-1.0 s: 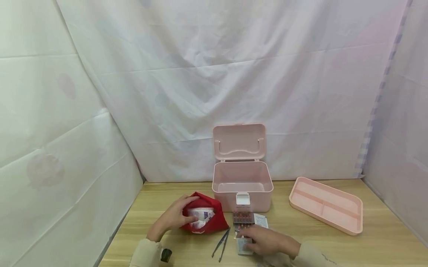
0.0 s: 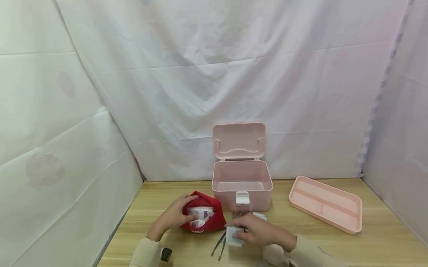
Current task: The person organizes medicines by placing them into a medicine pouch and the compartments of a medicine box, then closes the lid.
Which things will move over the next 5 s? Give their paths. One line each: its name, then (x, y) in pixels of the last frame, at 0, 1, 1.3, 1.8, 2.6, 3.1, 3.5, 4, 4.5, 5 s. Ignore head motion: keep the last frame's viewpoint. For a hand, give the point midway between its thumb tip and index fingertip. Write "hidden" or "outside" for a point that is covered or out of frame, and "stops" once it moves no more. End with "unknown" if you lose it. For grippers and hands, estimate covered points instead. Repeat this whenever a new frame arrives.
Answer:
small white sachet: (235, 236) (217, 214) (211, 205) (203, 208) (199, 214) (198, 215) (198, 215) (198, 216) (200, 219) (200, 219)
right hand: (229, 234) (212, 213) (206, 205) (198, 206) (196, 213) (199, 215) (199, 213) (200, 215) (204, 212) (224, 218)

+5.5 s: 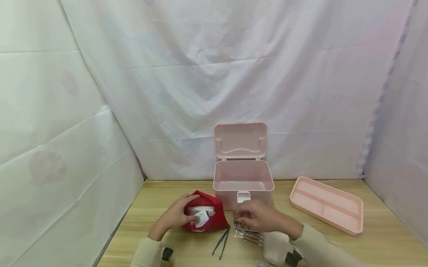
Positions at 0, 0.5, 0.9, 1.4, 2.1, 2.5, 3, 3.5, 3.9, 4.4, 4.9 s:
small white sachet: (262, 218) (262, 218) (262, 220) (261, 220) (261, 220) (262, 221) (263, 221) (262, 216) (262, 215) (256, 215) (248, 217)
right hand: (237, 221) (257, 220) (265, 220) (265, 220) (263, 222) (262, 224) (264, 223) (260, 215) (260, 211) (255, 212) (246, 214)

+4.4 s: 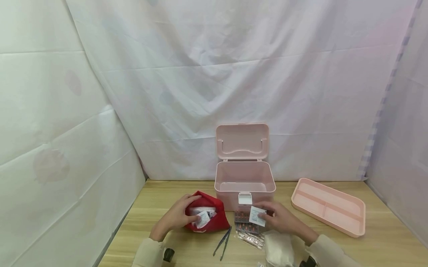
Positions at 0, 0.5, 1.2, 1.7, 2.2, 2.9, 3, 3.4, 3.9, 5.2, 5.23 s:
small white sachet: (257, 216) (249, 218) (238, 213) (218, 209) (207, 207) (200, 209) (200, 209) (199, 212) (199, 215) stops
right hand: (256, 213) (247, 215) (236, 209) (214, 207) (203, 205) (196, 207) (196, 208) (196, 210) (197, 212) (200, 214) (200, 214)

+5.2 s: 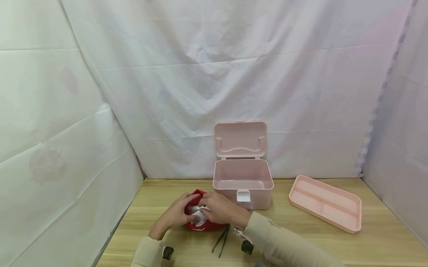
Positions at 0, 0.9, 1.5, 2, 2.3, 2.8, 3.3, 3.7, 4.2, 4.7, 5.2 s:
left hand: (199, 208) (199, 207) (199, 207) (200, 206) (199, 206) (199, 205) (198, 204) (195, 204) (186, 205) (183, 206) (180, 207)
right hand: (199, 212) (219, 206) (239, 205) (241, 209) (233, 213) (207, 241) (192, 242) (191, 231) (186, 223) (182, 218) (181, 215)

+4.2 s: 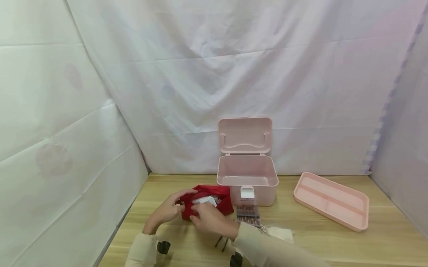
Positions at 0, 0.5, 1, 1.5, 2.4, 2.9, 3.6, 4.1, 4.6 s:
red first aid pouch: (207, 203) (208, 202) (207, 203) (208, 203) (206, 207) (207, 206) (203, 210) (201, 211) (199, 214)
left hand: (190, 201) (186, 202) (184, 203) (188, 203) (187, 210) (193, 207) (187, 208) (183, 208) (179, 207)
right hand: (190, 219) (185, 214) (184, 211) (186, 212) (197, 212) (197, 211) (206, 214) (216, 209) (226, 206)

